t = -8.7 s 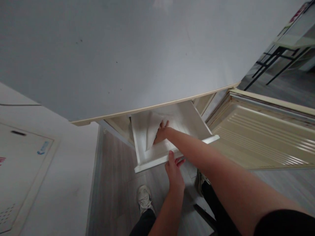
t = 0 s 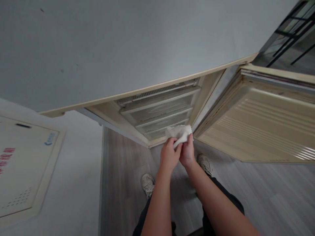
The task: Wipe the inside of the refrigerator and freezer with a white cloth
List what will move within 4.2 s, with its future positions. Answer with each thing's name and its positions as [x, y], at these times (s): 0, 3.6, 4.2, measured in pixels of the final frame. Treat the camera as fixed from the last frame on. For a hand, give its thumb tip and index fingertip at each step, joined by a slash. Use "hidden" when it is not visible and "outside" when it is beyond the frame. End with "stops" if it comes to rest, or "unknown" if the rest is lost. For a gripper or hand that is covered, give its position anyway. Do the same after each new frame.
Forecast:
white cloth: [180, 134] [177, 117] hidden
left hand: [180, 143]/[180, 142] [176, 163]/[173, 155] [163, 151]/[168, 150]
right hand: [191, 132]/[177, 132] [178, 114]/[176, 112] unknown

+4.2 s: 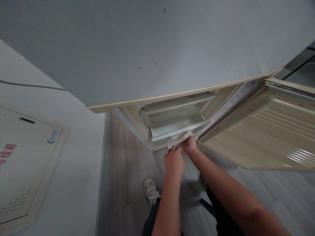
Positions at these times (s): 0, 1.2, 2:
white cloth: hidden [194, 135] [168, 148]
white plastic freezer drawer: hidden [180, 142] [186, 138]
left hand: [179, 154]/[182, 154] [181, 162]/[182, 159] [183, 167]/[175, 154]

